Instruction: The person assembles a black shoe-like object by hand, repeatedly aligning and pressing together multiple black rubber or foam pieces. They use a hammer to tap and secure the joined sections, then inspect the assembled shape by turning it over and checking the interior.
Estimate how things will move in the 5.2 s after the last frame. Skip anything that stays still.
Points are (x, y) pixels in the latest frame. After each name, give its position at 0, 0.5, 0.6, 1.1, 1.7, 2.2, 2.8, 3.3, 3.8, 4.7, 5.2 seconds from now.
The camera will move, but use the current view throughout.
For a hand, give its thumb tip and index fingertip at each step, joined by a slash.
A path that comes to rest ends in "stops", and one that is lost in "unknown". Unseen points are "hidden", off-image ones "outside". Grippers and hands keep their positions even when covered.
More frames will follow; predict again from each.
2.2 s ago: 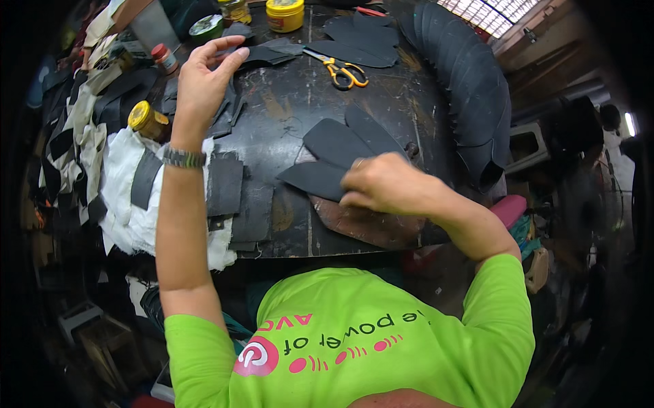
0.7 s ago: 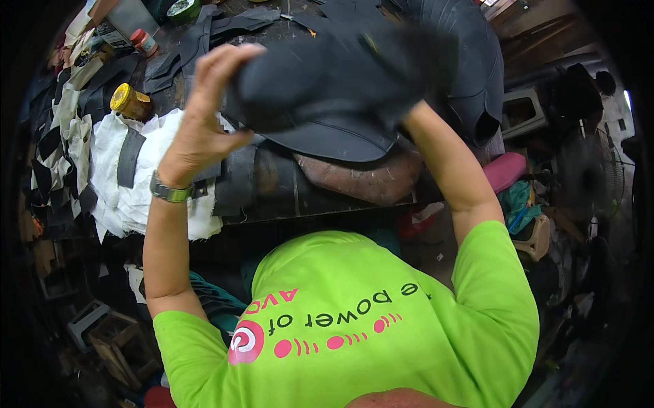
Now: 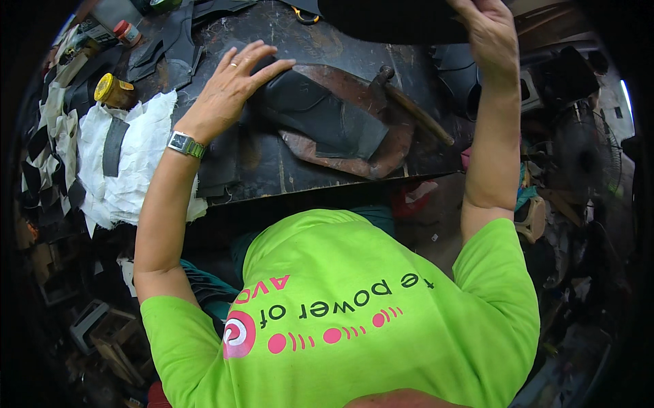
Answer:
black three-lobed shoe vamp with teal lining: (393, 18) (386, 188) (380, 165) (447, 177) (392, 197) (379, 196) (378, 213) (376, 214) (381, 215) (391, 210) (394, 209)
long black shoe heel piece: (317, 114) (294, 93) (298, 96) (313, 131) (297, 94) (306, 97) (304, 96) (303, 97) (304, 100) (303, 94) (304, 94)
left hand: (234, 79)/(286, 57) (271, 80)/(246, 64) (269, 69)/(247, 56) (313, 104)/(314, 90) (337, 192)/(345, 154) (341, 183)/(331, 152) (337, 170)/(317, 163) (335, 167)/(327, 153) (335, 163)/(330, 149) stops
right hand: outside (387, 119)/(384, 113) (394, 103)/(392, 98) (462, 136)/(448, 131) (375, 157)/(368, 144) (369, 149)/(362, 137) (365, 157)/(364, 143) (363, 153)/(363, 139) (363, 152)/(363, 139) (357, 141)/(372, 129) (358, 138)/(374, 131)

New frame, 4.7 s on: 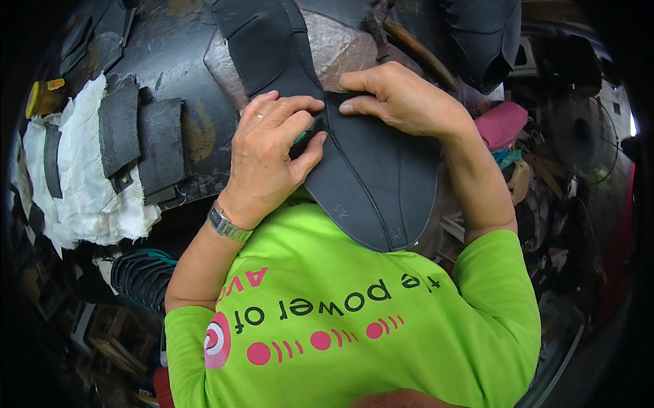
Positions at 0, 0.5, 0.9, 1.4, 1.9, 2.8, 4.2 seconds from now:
black three-lobed shoe vamp with teal lining: (374, 173) (376, 174) (374, 170) (371, 168) (375, 170) (365, 156) (361, 159)
wooden-handled hammer: (411, 49) (411, 49) (411, 49) (411, 49) (411, 49) (400, 32) (418, 86)
left hand: (316, 135)/(308, 126) (317, 134)/(310, 124) (317, 133)/(313, 118) (317, 131)/(317, 111) (318, 132)/(313, 115) (316, 131)/(303, 113) (310, 138)/(296, 116)
right hand: (343, 110)/(363, 94) (344, 106)/(365, 96) (333, 95)/(343, 89) (336, 98)/(350, 90) (333, 98)/(336, 86) (395, 36)/(403, 19) (408, 108)/(414, 75)

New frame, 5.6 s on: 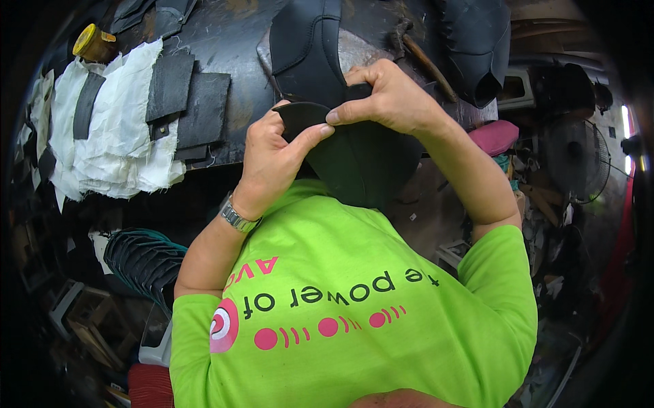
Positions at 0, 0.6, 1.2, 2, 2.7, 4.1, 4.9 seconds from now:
black three-lobed shoe vamp with teal lining: (360, 153) (357, 160) (358, 161) (356, 130) (354, 135) (350, 137) (355, 129)
long black shoe heel piece: (307, 51) (319, 59) (313, 59) (307, 27) stops
wooden-handled hammer: (421, 59) (421, 59) (421, 59) (409, 43) (382, 82) (364, 91) (396, 65)
left hand: (328, 131)/(323, 124) (301, 132)/(292, 123) (295, 123)/(292, 119) (294, 69)/(286, 54) (295, 70)/(284, 55) (291, 38)/(280, 30) (292, 37)/(281, 26)
right hand: (332, 121)/(336, 106) (345, 136)/(354, 124) (345, 140)/(342, 125) (382, 61)/(386, 35) (382, 109)/(383, 72) (371, 108)/(367, 85) (388, 86)/(390, 66)

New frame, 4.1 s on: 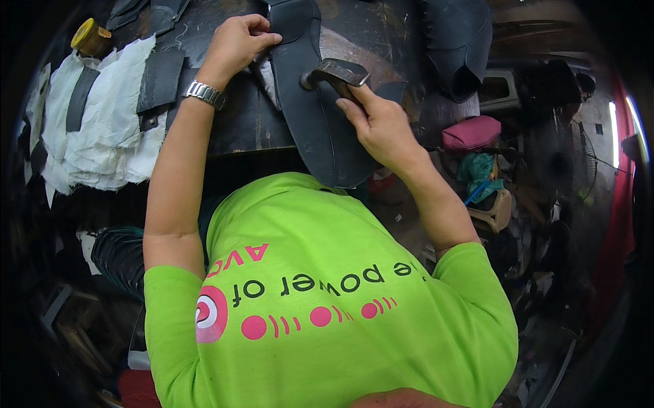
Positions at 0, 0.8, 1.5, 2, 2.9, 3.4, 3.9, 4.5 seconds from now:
black three-lobed shoe vamp with teal lining: (332, 133) (337, 125) (335, 120) (344, 129) (327, 122) (286, 149) (309, 152) (323, 125)
long black shoe heel piece: (296, 29) (295, 29) (291, 18) (292, 9) outside (274, 41) (276, 47) (282, 36)
wooden-handled hammer: (343, 84) (374, 59) (408, 27) (371, 22) (379, 30) (385, 37) stops
left hand: (276, 37)/(266, 30) (278, 36)/(267, 26) (279, 41)/(264, 27) (350, 82)/(350, 49) (319, 62)/(286, 63) (263, 35)/(247, 69) (270, 40)/(271, 49) (293, 53)/(283, 64)
right hand: (351, 100)/(346, 79) (366, 79)/(369, 60) (389, 53)/(394, 31) (374, 25)/(382, 12) (368, 25)/(365, 0) (315, 71)/(322, 42) (312, 142)/(295, 119) (310, 128)/(312, 104)

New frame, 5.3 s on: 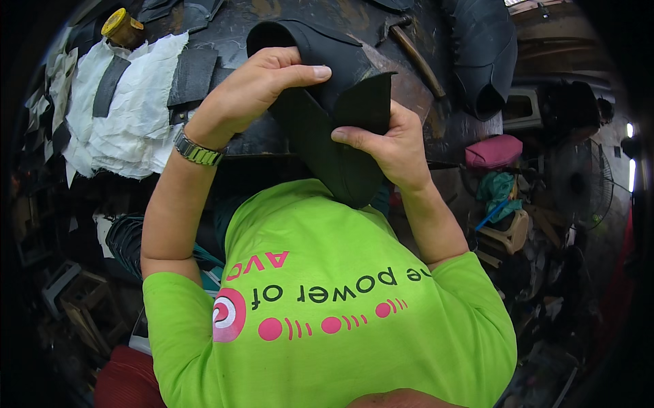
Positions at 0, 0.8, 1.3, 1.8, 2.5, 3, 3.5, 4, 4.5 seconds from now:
black three-lobed shoe vamp with teal lining: (345, 143) (336, 152) (346, 147) (345, 146) (340, 144) (343, 148) stops
long black shoe heel piece: (312, 46) (313, 57) (314, 54) (315, 56) (309, 55) (309, 58) (314, 57) (319, 59) (313, 63)
left hand: (328, 70)/(308, 86) (328, 115)/(323, 90) (328, 120)/(327, 89) (327, 121)/(327, 90) (323, 125)/(325, 84) (326, 124)/(320, 82) (319, 132)/(280, 97) (310, 129)/(298, 116) (311, 127)/(296, 111)
right hand: (337, 136)/(341, 114) (336, 128)/(348, 116) (360, 105)/(389, 90) (357, 106)/(374, 101) (354, 91)/(368, 68) (359, 67)/(351, 64) (339, 84)/(325, 88) (344, 81)/(333, 91) (336, 112)/(327, 92)

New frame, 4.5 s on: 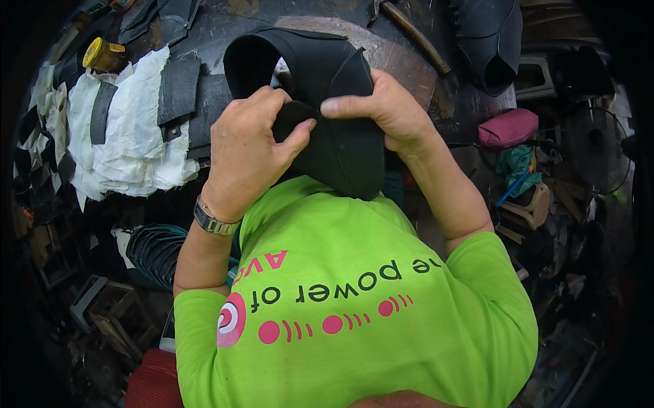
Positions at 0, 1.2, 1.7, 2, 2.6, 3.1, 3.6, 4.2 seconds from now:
black three-lobed shoe vamp with teal lining: (342, 143) (337, 155) (343, 154) (350, 155) (353, 157) (354, 156) (365, 162) (384, 102)
long black shoe heel piece: (296, 56) (289, 67) (295, 63) (304, 62) (307, 68) (305, 67) (303, 77) (293, 89)
left hand: (305, 124)/(287, 110) (289, 132)/(274, 120) (296, 125)/(287, 121) (311, 123)/(297, 121) (306, 127)/(288, 119) (314, 127)/(302, 118) (322, 138)/(314, 128) (325, 146)/(322, 130)
right hand: (328, 106)/(318, 84) (321, 129)/(312, 108) (331, 128)/(318, 101) (342, 132)/(325, 99) (342, 140)/(319, 96) (343, 135)/(322, 100) (350, 142)/(335, 116) (381, 138)/(373, 108)

